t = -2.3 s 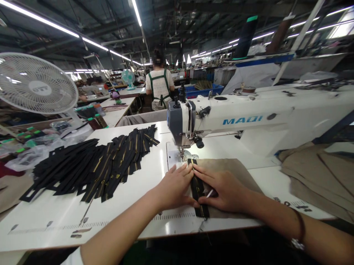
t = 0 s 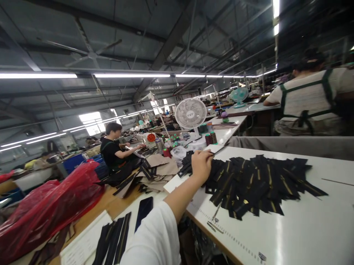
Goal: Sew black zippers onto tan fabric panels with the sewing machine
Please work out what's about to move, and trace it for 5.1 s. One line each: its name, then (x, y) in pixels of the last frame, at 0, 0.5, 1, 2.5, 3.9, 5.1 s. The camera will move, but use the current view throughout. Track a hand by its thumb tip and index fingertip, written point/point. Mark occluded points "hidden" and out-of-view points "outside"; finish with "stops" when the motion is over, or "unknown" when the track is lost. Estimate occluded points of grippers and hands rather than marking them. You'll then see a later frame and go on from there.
black slotted fabric strip: (207, 153) outside outside outside hidden outside
left hand: (217, 161)/(216, 158) outside (348, 251)/outside outside unknown

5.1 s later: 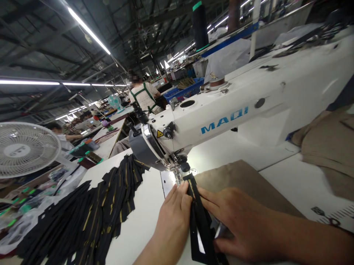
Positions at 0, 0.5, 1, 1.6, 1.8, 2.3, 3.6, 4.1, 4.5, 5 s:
tan fabric panel: (238, 195) (237, 188) (236, 189) (234, 193) (234, 192) (226, 187) (215, 179) (215, 180) (215, 173) (219, 185)
black zipper with gold teeth: (205, 219) (197, 205) (196, 204) (201, 218) (201, 218) (197, 216) (191, 206) (192, 209) (189, 198) (186, 199)
black slotted fabric strip: (199, 221) (194, 205) (194, 203) (197, 219) (198, 219) (196, 216) (190, 206) (191, 209) (188, 198) (185, 199)
small silver thread snips: (218, 230) (212, 221) (216, 226) (220, 232) (219, 232) (213, 225) (205, 216) (205, 213) (199, 201) (221, 239)
right hand: (213, 245)/(190, 202) (205, 214)/(190, 195) (201, 213)/(191, 195) (217, 247)/(192, 205) (216, 246)/(191, 206) (209, 240)/(183, 204) (204, 225)/(179, 196) (203, 223)/(180, 193) (195, 209)/(179, 190) (212, 227)/(189, 208)

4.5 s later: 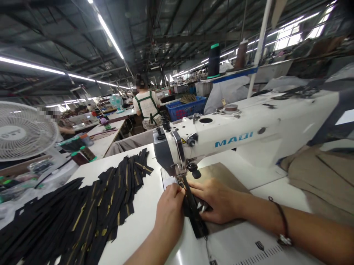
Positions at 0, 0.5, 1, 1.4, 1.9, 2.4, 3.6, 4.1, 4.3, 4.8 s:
tan fabric panel: (218, 184) (223, 195) (221, 195) (220, 195) (220, 195) (220, 192) (213, 168) (215, 171) (217, 171) (214, 173)
black zipper with gold teeth: (192, 205) (190, 205) (190, 203) (190, 204) (191, 204) (191, 201) (187, 190) stops
black slotted fabric strip: (191, 205) (190, 205) (189, 204) (189, 204) (190, 205) (191, 201) (187, 190) stops
small silver thread snips: (202, 209) (222, 247) (225, 255) (227, 258) (226, 263) (226, 254) hidden hidden hidden hidden
left hand: (183, 197)/(189, 196) (184, 217)/(193, 211) (185, 215)/(191, 209) (183, 215)/(191, 209) (188, 224)/(197, 219) (189, 219)/(195, 216) (184, 209)/(190, 197) (187, 206)/(191, 194) (188, 205)/(191, 192) (185, 200)/(189, 194)
right hand: (198, 216)/(183, 196) (214, 234)/(192, 215) (233, 252)/(195, 221) (233, 253)/(195, 224) (234, 259)/(196, 228) (232, 248)/(194, 223) (191, 182)/(191, 187) (189, 182)/(193, 185) (188, 180)/(192, 182) (199, 185)/(201, 187)

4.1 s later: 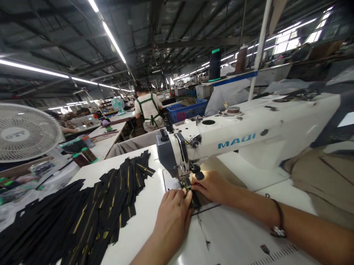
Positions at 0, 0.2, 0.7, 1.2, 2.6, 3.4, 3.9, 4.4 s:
tan fabric panel: (218, 173) (220, 173) (218, 174) (215, 180) (216, 179) (210, 170) stops
black zipper with gold teeth: (191, 191) (192, 190) (191, 192) (189, 190) (188, 191) (185, 183) stops
black slotted fabric strip: (191, 191) (192, 190) (191, 192) (189, 190) (188, 191) (185, 183) stops
small silver thread snips: hidden hidden hidden (213, 224) (204, 220) (197, 200) (196, 198) (194, 196)
left hand: (190, 208)/(194, 195) (191, 207)/(194, 194) (188, 202)/(192, 196) (186, 201)/(190, 200) (192, 219)/(197, 210) (186, 200)/(190, 196) (185, 199)/(189, 193) (184, 198)/(188, 192)
right hand: (192, 184)/(196, 187) (191, 181)/(195, 184) (202, 186)/(204, 189) (217, 217)/(195, 207) (201, 210)/(193, 210) (194, 193)/(189, 196) (196, 190)/(188, 191) (193, 187)/(187, 189)

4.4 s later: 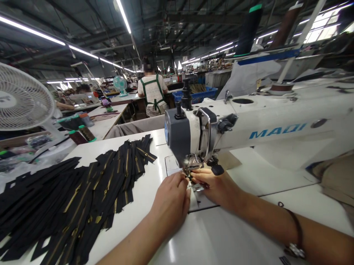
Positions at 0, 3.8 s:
tan fabric panel: (221, 162) (247, 251)
black zipper with gold teeth: (189, 174) (231, 205)
black slotted fabric strip: (189, 174) (231, 202)
left hand: (188, 190)/(192, 184) (206, 238)/(199, 202)
right hand: (198, 179)/(190, 180) (324, 263)/(285, 248)

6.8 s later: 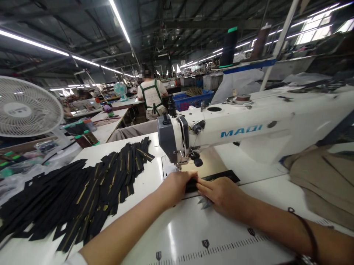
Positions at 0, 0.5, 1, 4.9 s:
tan fabric panel: (206, 165) (206, 163) (204, 161) (199, 162)
black zipper with gold teeth: (210, 180) (207, 176) (204, 170) (205, 169)
black slotted fabric strip: (210, 180) (207, 177) (204, 171) (205, 170)
small silver thread snips: (204, 202) (201, 198) (199, 190) hidden
left hand: (189, 184)/(199, 183) (181, 190)/(186, 183) (183, 190)/(184, 179) (197, 191)/(187, 179)
right hand: (205, 192)/(197, 189) (197, 184)/(193, 181) (196, 176)/(190, 177) unknown

